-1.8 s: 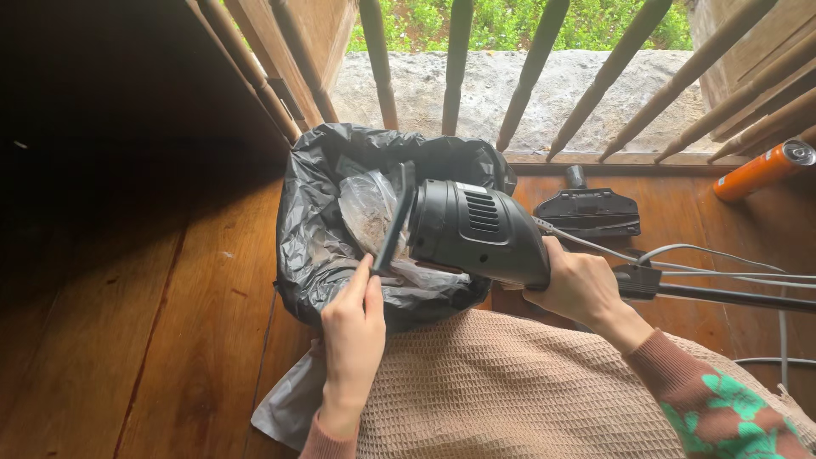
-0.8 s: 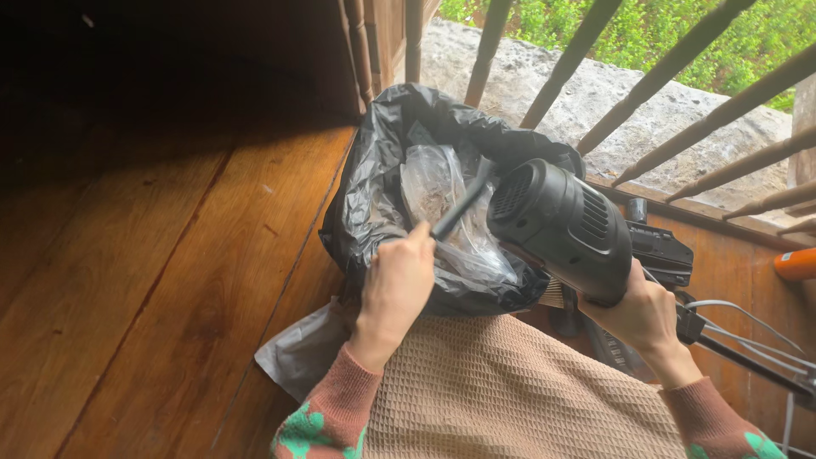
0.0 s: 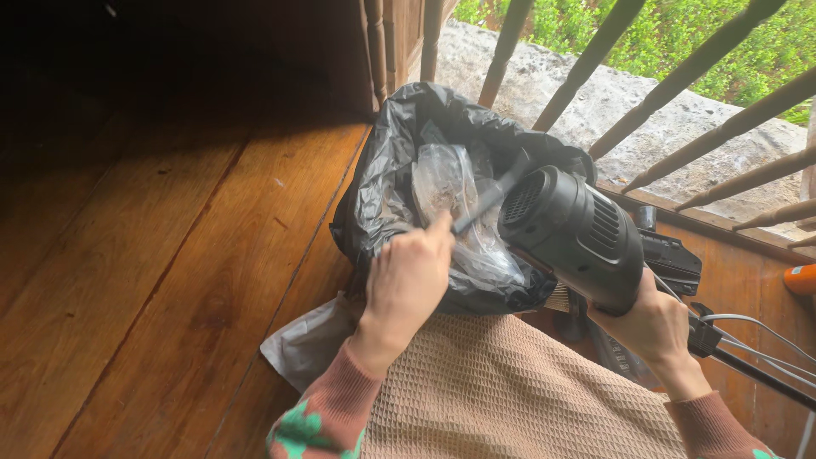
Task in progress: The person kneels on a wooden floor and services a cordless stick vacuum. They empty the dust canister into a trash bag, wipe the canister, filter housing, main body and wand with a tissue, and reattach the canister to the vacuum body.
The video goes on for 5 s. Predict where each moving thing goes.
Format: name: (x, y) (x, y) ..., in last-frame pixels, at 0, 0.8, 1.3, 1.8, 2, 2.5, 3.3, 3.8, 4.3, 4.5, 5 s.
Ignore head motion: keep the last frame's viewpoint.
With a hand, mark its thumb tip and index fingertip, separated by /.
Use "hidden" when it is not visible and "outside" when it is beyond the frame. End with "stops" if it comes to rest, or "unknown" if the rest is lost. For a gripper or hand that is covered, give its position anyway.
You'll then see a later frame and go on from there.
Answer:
black stick vacuum body with wand: (583, 241) (604, 236) (601, 239) (611, 234) (608, 243) (602, 245) (605, 244) (609, 239) (605, 245) (608, 245) (606, 258)
small black cleaning brush: (482, 207) (486, 220) (493, 222) (516, 211) (519, 224) (501, 219) (503, 229) (508, 227) (502, 233) (470, 210) (492, 210)
left hand: (450, 242)/(445, 219) (449, 244)/(448, 226) (460, 248)/(454, 229) (486, 248)/(474, 218) (485, 261)/(472, 233) (476, 246)/(470, 244) (473, 252)/(475, 240) (474, 250)/(475, 237) (464, 251)/(462, 241) (438, 236)/(436, 224) (461, 261)/(462, 240)
right hand: (591, 300)/(626, 264) (600, 300)/(639, 269) (601, 302)/(639, 272) (611, 302)/(653, 270) (612, 306)/(653, 275) (608, 311)/(647, 277) (623, 308)/(660, 276) (626, 307)/(665, 272) (623, 308)/(659, 275) (626, 309)/(663, 277) (630, 325)/(666, 288)

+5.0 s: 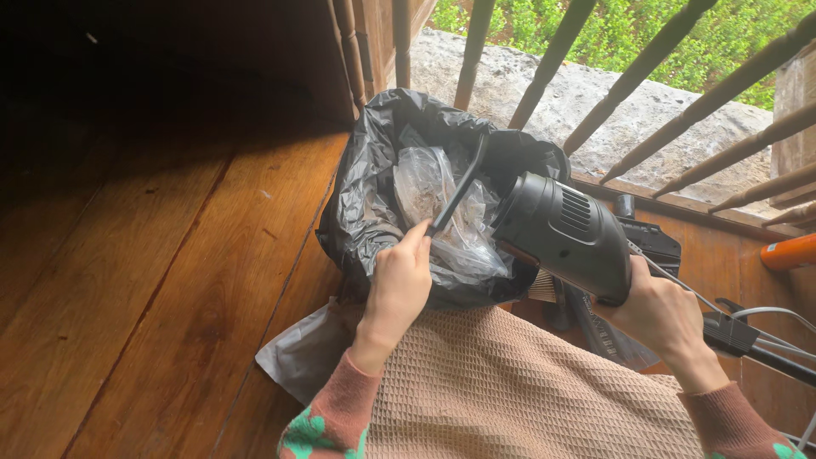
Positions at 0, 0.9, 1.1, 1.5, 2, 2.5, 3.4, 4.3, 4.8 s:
small black cleaning brush: (456, 198) (464, 172) (467, 195) (458, 191) (474, 202) (483, 230) (492, 199) (497, 188) (462, 190)
left hand: (431, 246)/(432, 228) (450, 224)/(452, 228) (454, 239)/(454, 240) (444, 236)/(443, 235) (450, 256)/(450, 254) (447, 279)/(446, 271) (465, 232)/(458, 259) (464, 225)/(458, 241) (434, 227)/(439, 220)
right hand: (597, 300)/(626, 263) (598, 304)/(631, 264) (595, 306)/(626, 261) (597, 306)/(626, 256) (608, 317)/(626, 279) (599, 308)/(631, 272) (594, 306)/(626, 270) (590, 306)/(625, 268) (611, 299)/(607, 258)

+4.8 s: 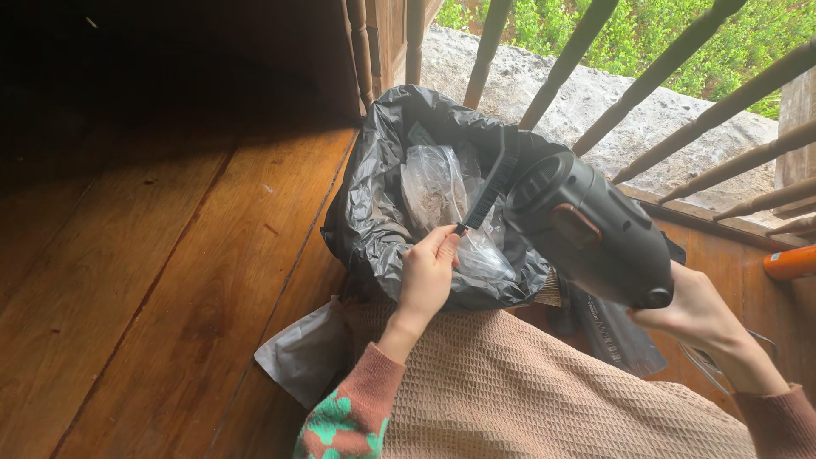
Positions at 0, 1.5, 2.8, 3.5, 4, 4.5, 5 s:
black stick vacuum body with wand: (599, 236) (586, 249) stops
small black cleaning brush: (486, 198) (514, 211) (538, 213) (528, 220) (525, 217) (538, 231) (529, 226)
left hand: (456, 235)/(461, 227) (475, 255)/(469, 236) (502, 263)/(501, 230) (494, 270)/(491, 240) (482, 278)/(480, 246) (489, 276)/(495, 245) (469, 265)/(484, 235)
right hand: (632, 312)/(628, 270) (642, 293)/(660, 259) (642, 289)/(665, 256) (644, 293)/(666, 256) (644, 293)/(667, 256) (647, 294)/(670, 261) (656, 292)/(669, 257)

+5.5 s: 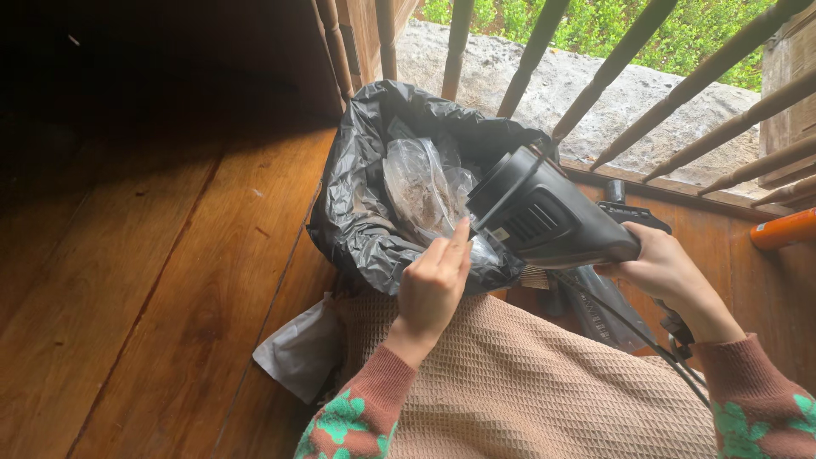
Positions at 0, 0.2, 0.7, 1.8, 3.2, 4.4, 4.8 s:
black stick vacuum body with wand: (555, 217) (565, 214) (575, 207) (577, 210) (712, 338) (710, 337) (727, 337)
small black cleaning brush: (502, 201) (476, 229) (477, 217) (441, 222) (589, 314) (636, 322) (672, 335)
left hand: (463, 250)/(461, 220) (442, 272)/(441, 244) (445, 263)/(439, 236) (426, 257)/(423, 241) (632, 339)/(623, 328) (704, 352)/(697, 344) (745, 351)/(722, 340)
right hand: (598, 268)/(603, 244) (607, 269)/(607, 251) (614, 272)/(608, 260) (631, 262)/(642, 234) (798, 404)/(801, 388) (780, 379)/outside (814, 357)/outside

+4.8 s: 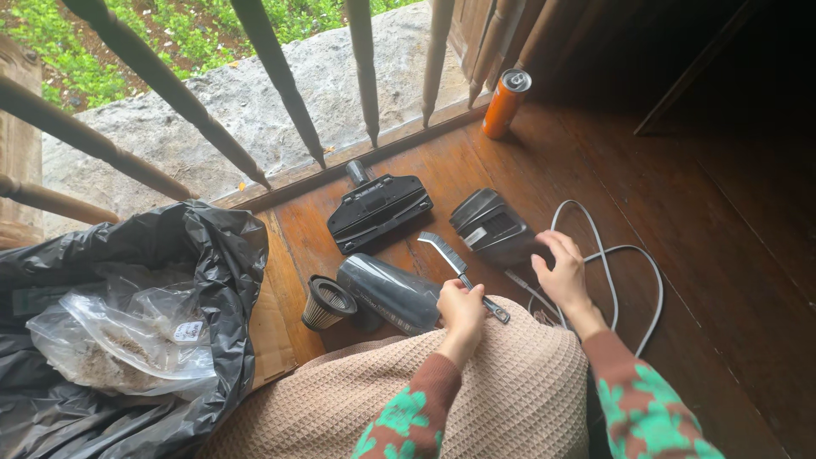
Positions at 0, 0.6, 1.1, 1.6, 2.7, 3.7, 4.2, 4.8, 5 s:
small black cleaning brush: (462, 273) (443, 253) (428, 297) stops
white tissue: outside outside outside outside outside (281, 451) (366, 453) (413, 406) (421, 422)
left hand: (480, 282)/(464, 281) (469, 284)/(470, 272) (323, 386)/(315, 354) outside outside outside outside outside outside
right hand: (521, 253)/(530, 232) (458, 271)/(449, 256) (331, 367)/(316, 325) outside outside outside outside outside/(409, 457) outside

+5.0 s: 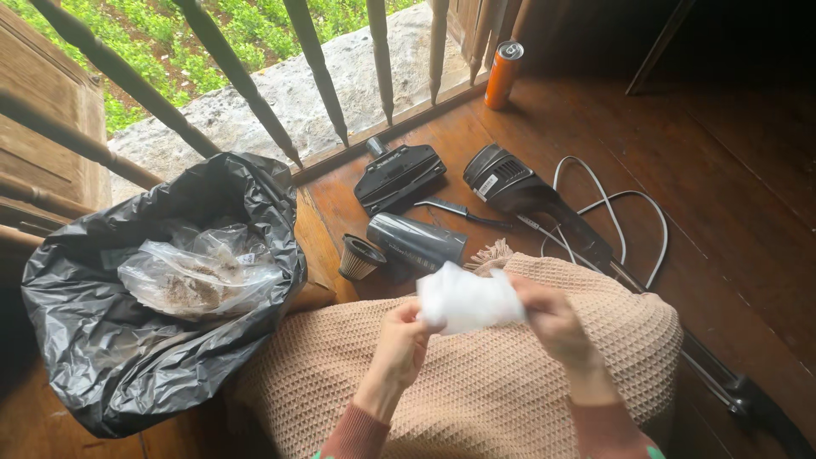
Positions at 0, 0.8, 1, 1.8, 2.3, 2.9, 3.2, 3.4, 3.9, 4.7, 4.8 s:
white tissue: (469, 301) (463, 318) (463, 335) (453, 332) (469, 271) (518, 243) (466, 235) (448, 233) (438, 261) (423, 284) (426, 258)
translucent grey dust canister: (417, 244) (417, 244) (417, 244) (417, 244) (417, 244) (430, 225) (440, 222) (440, 234) (434, 238) (433, 247) (436, 249)
left hand: (439, 319)/(439, 309) (433, 312)/(421, 302) (421, 326)/(416, 308) (431, 306)/(435, 307) (460, 268)/(467, 250) (443, 207)/(432, 213) (439, 233)/(440, 227) (436, 251)/(434, 240) (408, 243)/(428, 241) (398, 251)/(428, 253) (405, 258)/(425, 252)
right hand: (513, 303)/(499, 302) (483, 291)/(482, 268) (482, 305)/(481, 295) (454, 296)/(461, 296) (482, 263)/(479, 254) (531, 232)/(522, 221) (476, 252)/(466, 222) (461, 253)/(442, 230) (451, 283)/(430, 261) (433, 306)/(414, 284) (440, 279)/(420, 254)

